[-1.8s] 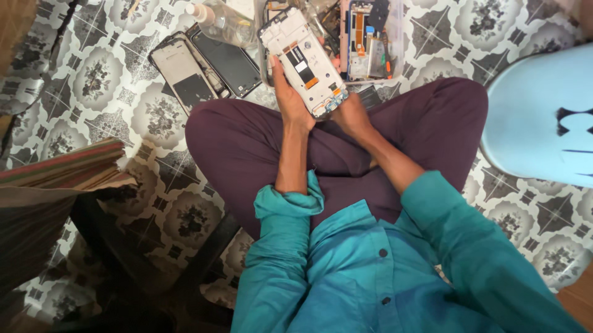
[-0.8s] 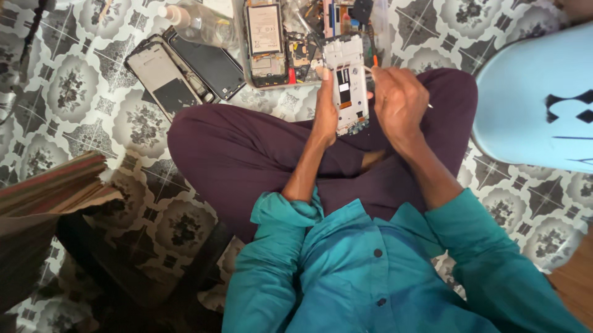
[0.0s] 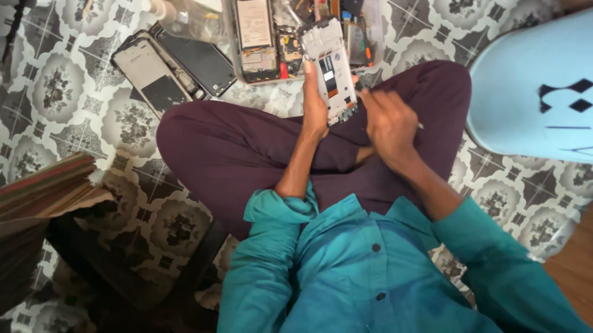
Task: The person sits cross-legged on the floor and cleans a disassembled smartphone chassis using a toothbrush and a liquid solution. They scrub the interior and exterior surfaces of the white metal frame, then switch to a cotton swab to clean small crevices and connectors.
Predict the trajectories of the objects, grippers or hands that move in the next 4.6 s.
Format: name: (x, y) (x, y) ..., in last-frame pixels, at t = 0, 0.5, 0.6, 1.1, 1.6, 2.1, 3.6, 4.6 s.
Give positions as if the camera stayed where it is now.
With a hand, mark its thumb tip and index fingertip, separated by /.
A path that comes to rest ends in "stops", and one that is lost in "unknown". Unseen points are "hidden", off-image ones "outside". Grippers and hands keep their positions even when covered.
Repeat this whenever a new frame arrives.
white smartphone chassis: (329, 71) (321, 70) (321, 69) (320, 70) (315, 70) (318, 70) (320, 69) (333, 72)
thin metal pry tool: (391, 107) (385, 117) (384, 117) (379, 117) (383, 114) (386, 111) (390, 109) (368, 112)
left hand: (306, 67)/(343, 62) (294, 68)/(335, 55) (294, 68)/(334, 54) (292, 68)/(332, 53) (283, 66)/(321, 46) (285, 64)/(328, 49) (290, 65)/(333, 49) (303, 66)/(346, 53)
right hand: (369, 101)/(364, 90) (365, 107)/(361, 97) (366, 107)/(362, 96) (361, 107)/(357, 100) (367, 108)/(362, 98) (365, 106)/(361, 96) (390, 111)/(387, 103) (342, 110)/(337, 96)

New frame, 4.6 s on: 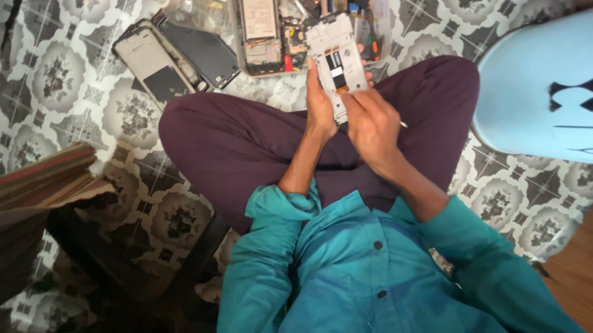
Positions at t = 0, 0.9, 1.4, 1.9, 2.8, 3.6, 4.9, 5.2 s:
thin metal pry tool: (374, 108) (378, 98) (372, 118) (370, 104) (377, 118) (380, 128) (367, 77) (366, 72)
left hand: (308, 60)/(352, 47) (311, 63)/(350, 47) (303, 62)/(347, 47) (305, 63)/(351, 47) (302, 61)/(349, 46) (302, 57)/(355, 44) (313, 72)/(344, 66) (312, 65)/(340, 56)
right hand: (347, 106)/(343, 91) (347, 94)/(342, 79) (343, 114)/(337, 94) (340, 102)/(334, 83) (343, 123)/(336, 101) (382, 123)/(374, 101) (341, 73)/(336, 67) (340, 69)/(334, 65)

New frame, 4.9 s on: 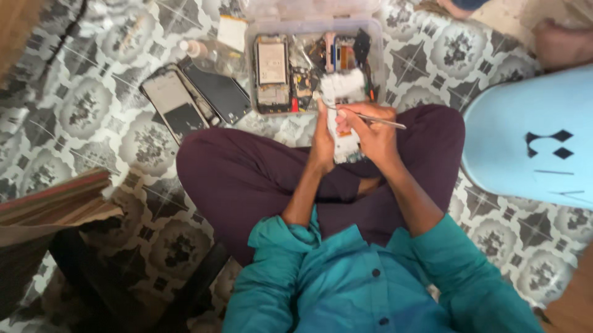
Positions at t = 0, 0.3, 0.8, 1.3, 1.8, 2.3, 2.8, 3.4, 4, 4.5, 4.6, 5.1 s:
thin metal pry tool: (368, 117) (367, 113) (367, 121) (369, 140) (386, 153) (398, 133) (378, 97) (369, 102) (360, 105) (394, 99) (410, 96) (402, 99)
left hand: (320, 110)/(347, 107) (319, 104)/(343, 98) (320, 103)/(353, 102) (318, 100)/(359, 96) (309, 101)/(350, 92) (314, 101)/(352, 92) (321, 106)/(339, 95) (322, 107)/(336, 96) (327, 110)/(326, 95) (324, 105)/(352, 98) (322, 104)/(358, 101) (322, 105)/(362, 106)
right hand: (346, 113)/(341, 108) (345, 110)/(339, 106) (347, 119)/(342, 114) (348, 140)/(344, 135) (370, 141)/(365, 142) (371, 120)/(366, 116) (350, 89)/(345, 85) (345, 96)/(340, 96) (350, 94)/(344, 92) (371, 88)/(366, 85) (382, 84)/(376, 81) (378, 85)/(374, 81)

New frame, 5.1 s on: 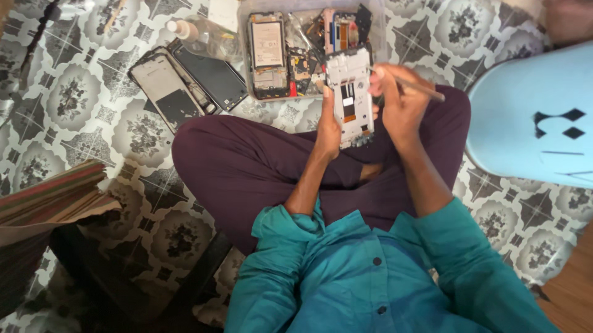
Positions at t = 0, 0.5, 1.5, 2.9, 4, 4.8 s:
thin metal pry tool: (407, 83) (397, 93) (392, 126) (401, 102) (399, 133) (400, 139)
left hand: (322, 92)/(364, 92) (318, 90)/(359, 83) (312, 91)/(353, 81) (320, 94)/(363, 90) (320, 95)/(361, 92) (314, 96)/(355, 90)
right hand: (382, 69)/(377, 66) (375, 85)/(371, 80) (375, 110)/(370, 107) (379, 97)/(373, 94) (381, 122)/(374, 119) (381, 130)/(374, 127)

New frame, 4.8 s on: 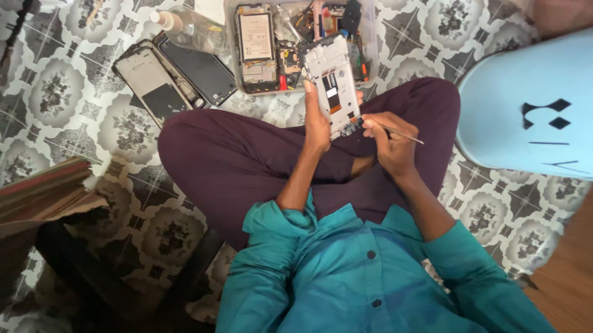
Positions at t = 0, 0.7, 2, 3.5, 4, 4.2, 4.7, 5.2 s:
white smartphone chassis: (333, 87) (335, 91) (342, 95) (340, 90) (335, 90) (331, 88) (328, 85) (349, 93)
thin metal pry tool: (391, 130) (387, 118) (388, 88) (367, 132) (385, 140) (399, 127) (240, 85) hidden
left hand: (304, 87)/(346, 81) (308, 87)/(345, 78) (314, 89)/(348, 80) (311, 86)/(351, 80) (305, 85)/(347, 75) (301, 85)/(343, 74) (325, 82)/(351, 78) (355, 94)/(354, 84)
right hand: (372, 122)/(365, 118) (371, 102)/(364, 100) (364, 80)/(358, 79) (347, 123)/(339, 118) (363, 130)/(355, 127) (368, 118)/(359, 117) (242, 102)/(258, 95) (289, 94)/(290, 85)

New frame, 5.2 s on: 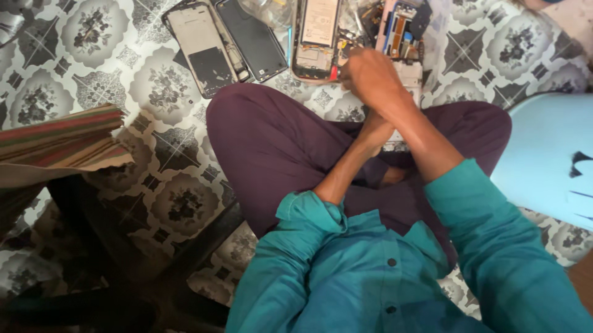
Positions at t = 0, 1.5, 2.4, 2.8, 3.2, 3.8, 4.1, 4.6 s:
white smartphone chassis: (406, 100) (400, 96) (374, 80) (364, 80) (365, 78) (371, 77) (382, 81) (389, 85)
pink and white toothbrush: hidden (484, 68) (418, 152) (422, 152) (407, 161) (447, 146) (428, 148) (408, 148)
left hand: (414, 103)/(413, 91) (393, 83)/(421, 84) (339, 72)/(387, 53) (333, 75)/(378, 52) (335, 73)/(382, 49) (338, 72)/(387, 50) (347, 72)/(397, 54) (357, 73)/(407, 59)
right hand: (343, 87)/(347, 78) (485, 78)/(476, 70) (420, 162)/(417, 161) (418, 165)/(418, 154) (419, 166)/(416, 162) (434, 159)/(437, 147) (426, 158)/(428, 145) (414, 156)/(415, 141)

